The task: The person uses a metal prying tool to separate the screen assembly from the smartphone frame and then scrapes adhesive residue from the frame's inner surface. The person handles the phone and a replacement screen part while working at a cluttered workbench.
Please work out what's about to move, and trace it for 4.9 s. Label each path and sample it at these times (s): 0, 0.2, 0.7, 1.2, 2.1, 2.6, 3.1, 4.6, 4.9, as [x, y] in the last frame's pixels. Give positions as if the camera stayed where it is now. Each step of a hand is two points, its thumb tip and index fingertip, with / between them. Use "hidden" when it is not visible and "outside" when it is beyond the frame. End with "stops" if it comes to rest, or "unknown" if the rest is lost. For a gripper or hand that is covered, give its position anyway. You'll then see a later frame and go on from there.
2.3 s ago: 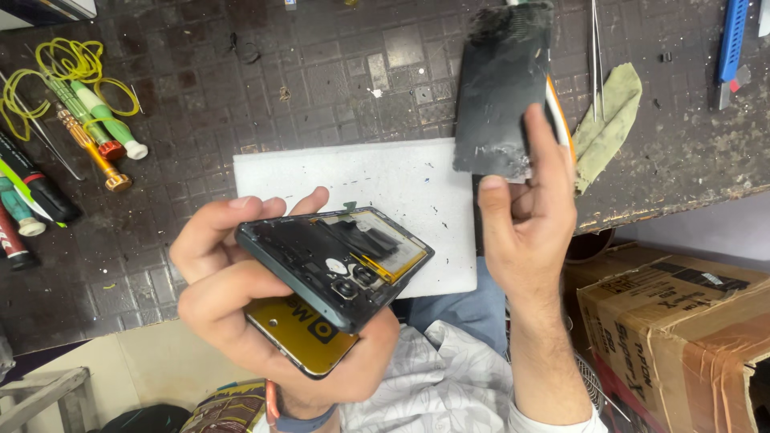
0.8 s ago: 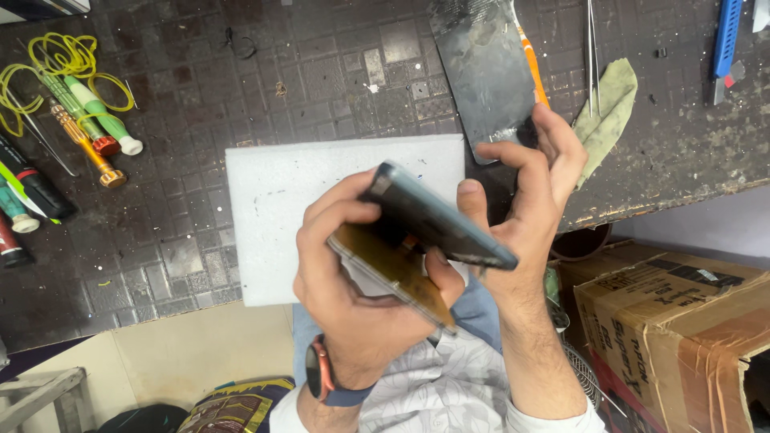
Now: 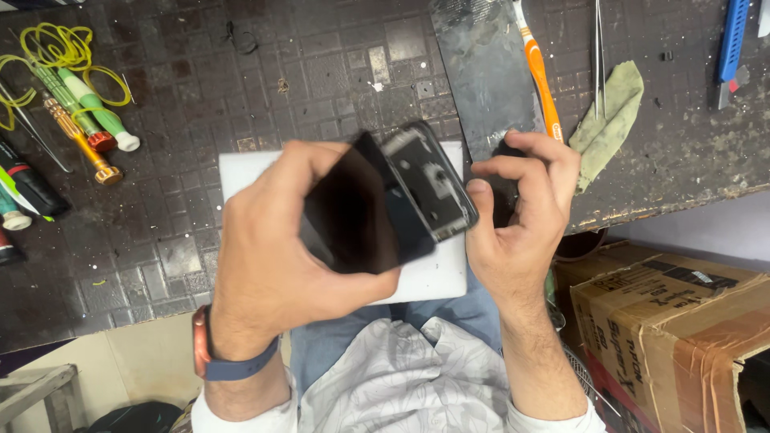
black smartphone frame: [423, 186] [378, 153] [424, 213] [374, 137] [365, 158] [374, 189] [354, 168] [304, 268] [311, 265]
yellow-backed replacement screen: [361, 210] [321, 197] [373, 232] [374, 233] [360, 255] [367, 277] [341, 272] [306, 272] [311, 269]
worn dark gray screen panel: [488, 78] [482, 76] [481, 80] [495, 94] [463, 109] stops
light green cleaning cloth: [609, 120] [609, 120] [609, 120] [609, 120] [609, 120] [609, 120] [609, 120] [590, 181] [624, 82]
left hand: [391, 248]/[349, 171] [388, 244]/[323, 170] [400, 240]/[379, 178] [391, 231]/[380, 176] [377, 251]/[368, 196] [386, 287]/[381, 220] [362, 271]/[356, 208] [327, 264]/[317, 208] [336, 261]/[323, 209]
right hand: [480, 181]/[484, 176] [476, 185]/[479, 180] [476, 187]/[482, 185] [471, 192]/[472, 190] [457, 210]/[467, 194] [436, 215]/[436, 194] [485, 234]/[468, 225] [699, 98]/[688, 101] [731, 118]/[720, 111]

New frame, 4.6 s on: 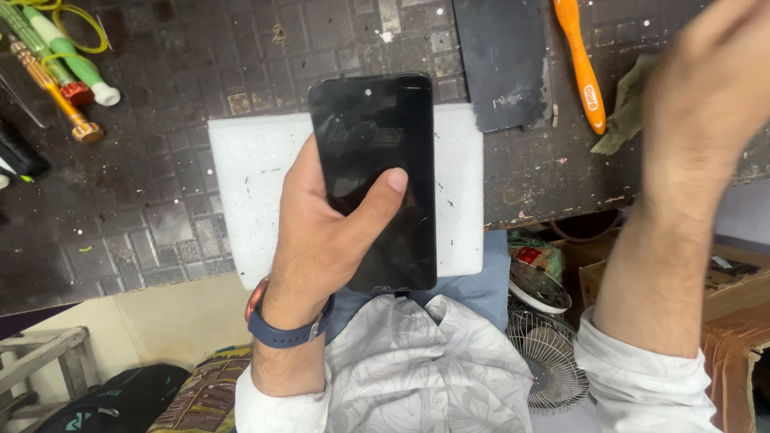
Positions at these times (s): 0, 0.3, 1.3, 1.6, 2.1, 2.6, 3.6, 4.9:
black smartphone frame: [375, 180] [380, 177] [366, 160] [366, 157] [370, 153] [404, 46] [392, 249] [414, 261]
yellow-backed replacement screen: [377, 184] [381, 182] [376, 161] [374, 157] [379, 152] [415, 139] [342, 278] [328, 295]
metal tweezers: hidden hidden [507, 323] [516, 330] [533, 340] [588, 274] hidden hidden
light green cleaning cloth: [628, 102] outside stops
left hand: [396, 176]/[386, 130] [404, 173]/[391, 131] [408, 162]/[377, 122] [409, 161]/[377, 116] [415, 156]/[386, 117] [434, 146]/[416, 100] [389, 177]/[358, 215] [437, 248]/[321, 223]
right hand: [728, 42]/[717, 46] [756, 62]/[747, 56] [475, 314]/[498, 302] [478, 315]/[503, 304] [493, 320]/[530, 314] [570, 284]/[549, 254] [463, 297]/[478, 283] [443, 296]/[446, 275]

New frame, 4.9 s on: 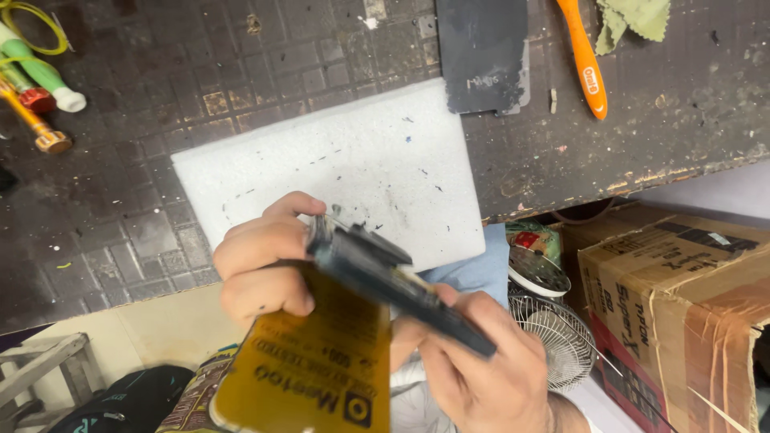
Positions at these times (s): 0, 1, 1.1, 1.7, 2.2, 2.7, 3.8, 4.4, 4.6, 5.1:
black smartphone frame: [399, 289] [424, 159] stops
yellow-backed replacement screen: [313, 355] [279, 364] [270, 364] [159, 390] [152, 338] [173, 353] [235, 371] [249, 343] [248, 351] [256, 347]
metal tweezers: hidden [500, 192] [490, 194] [468, 192] [473, 216] [478, 236] [496, 257] [498, 268] stops
left hand: [414, 300]/[304, 283] [395, 281]/[281, 297] [376, 291]/[266, 307] [247, 363]/[207, 303] outside/[301, 192] [19, 419]/[334, 204] outside/[329, 217] [302, 332]/[341, 218] [267, 322]/[347, 221] [243, 312]/[350, 225]
right hand: [427, 325]/[429, 306] [468, 211]/[492, 185] [454, 207]/[487, 175] [421, 208]/[474, 162] [425, 227]/[475, 185] [432, 250]/[481, 209] [449, 266]/[499, 227] [449, 275]/[500, 237] stops

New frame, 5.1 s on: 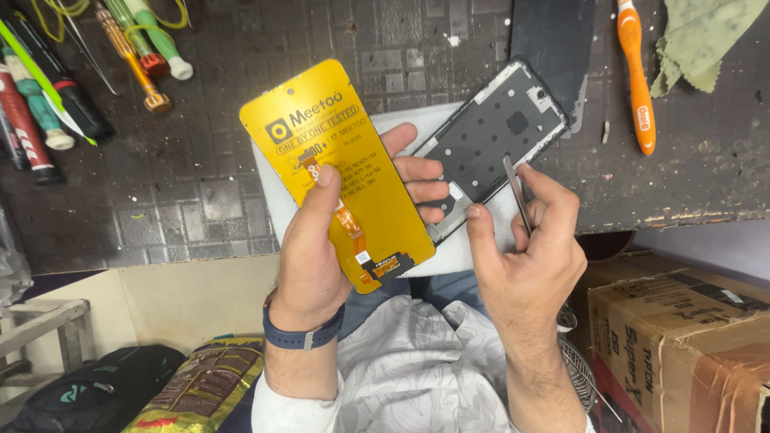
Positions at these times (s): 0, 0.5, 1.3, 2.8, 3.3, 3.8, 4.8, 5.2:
black smartphone frame: [484, 148] [484, 148] [484, 148] [484, 148] [457, 175] [440, 181] [359, 155] [381, 162]
yellow-backed replacement screen: [337, 176] [280, 175] [216, 105] stops
metal tweezers: [520, 200] [511, 212] [502, 221] [490, 227] [478, 222] [473, 219] [513, 201] [528, 194]
left hand: [323, 162]/[406, 133] [265, 166]/[329, 126] [383, 200]/[351, 158] [356, 183]/[259, 143] [439, 228]/[402, 169] [350, 168]/[371, 146] [349, 203]/[332, 159] [391, 222]/[353, 153]
right hand: [476, 207]/[526, 174] [469, 215]/[519, 186] [460, 222]/[510, 193] [448, 234]/[506, 202] [453, 239]/[507, 204] [449, 235]/[482, 200] [530, 181]/[518, 202] [504, 187]/[506, 202]

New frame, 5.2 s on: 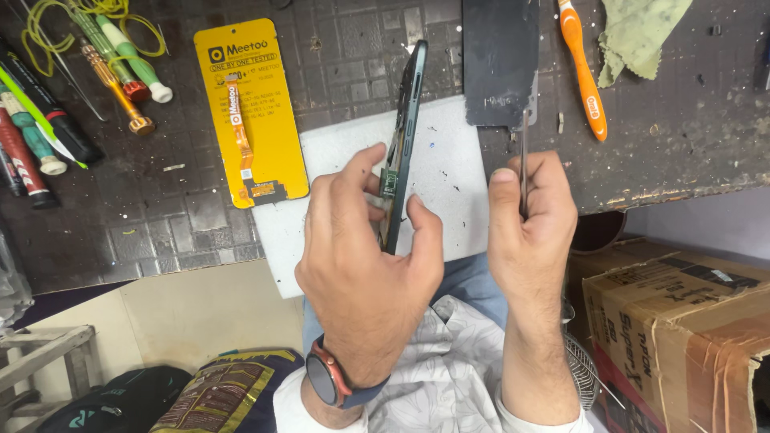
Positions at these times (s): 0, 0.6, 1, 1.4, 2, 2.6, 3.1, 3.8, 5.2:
black smartphone frame: [404, 147] [378, 148] [377, 163] [391, 164] [398, 159] [399, 157] [400, 154] [404, 154] [387, 154]
metal tweezers: [523, 174] [519, 185] [578, 197] [561, 298] [539, 286] [511, 300] [500, 301] [512, 307] [464, 187]
left hand: [409, 203]/[374, 146] [378, 195]/[350, 140] [392, 188]/[361, 188] [405, 182]/[388, 177] [410, 176]/[393, 171] [410, 175]/[396, 165] [414, 172]/[399, 158] [418, 172]/[398, 158] [403, 180]/[386, 160]
right hand: [502, 170]/[505, 184] [496, 183]/[501, 197] [549, 216]/[539, 210] [521, 256]/[538, 251] [491, 256]/[518, 251] [470, 255]/[491, 254] [470, 243]/[483, 253] [476, 246]/[485, 256] [440, 201]/[456, 199]

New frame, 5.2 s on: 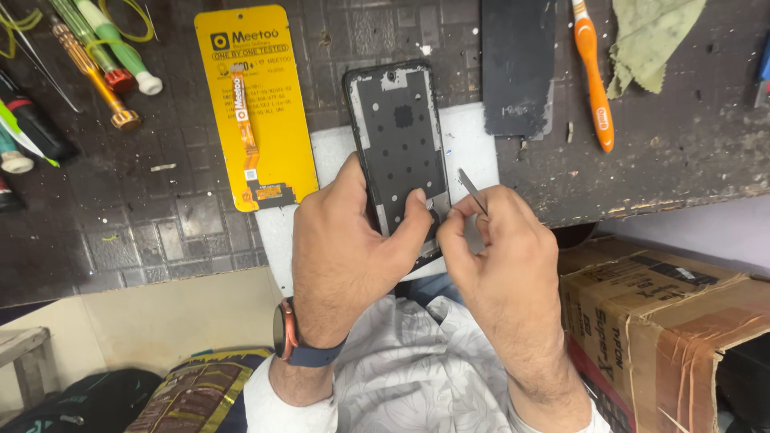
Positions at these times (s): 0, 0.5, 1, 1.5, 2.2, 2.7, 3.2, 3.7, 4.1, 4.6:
black smartphone frame: [397, 162] [376, 157] [373, 156] [369, 173] [334, 139] [324, 174] [359, 142] [454, 170] [418, 145] [399, 133]
metal tweezers: [478, 201] [452, 164] [456, 152] [502, 159] [497, 153] [482, 163] [518, 161] [606, 136] [534, 119] [652, 144]
left hand: [418, 194]/[399, 171] [397, 186]/[378, 164] [393, 181]/[373, 158] [384, 201]/[361, 189] [355, 196]/[330, 162] [370, 196]/[367, 172] [400, 168]/[402, 143] [439, 231]/[344, 137] [413, 163]/[407, 106] [427, 129]/[383, 97]
right hand: [452, 214]/[469, 213] [433, 207]/[449, 210] [440, 194]/[454, 194] [474, 175]/[467, 196] [465, 179]/[462, 193] [418, 214]/[475, 148] [459, 184]/[499, 141] [568, 132]/[543, 131] [508, 110]/[498, 107] [604, 129]/[607, 129]

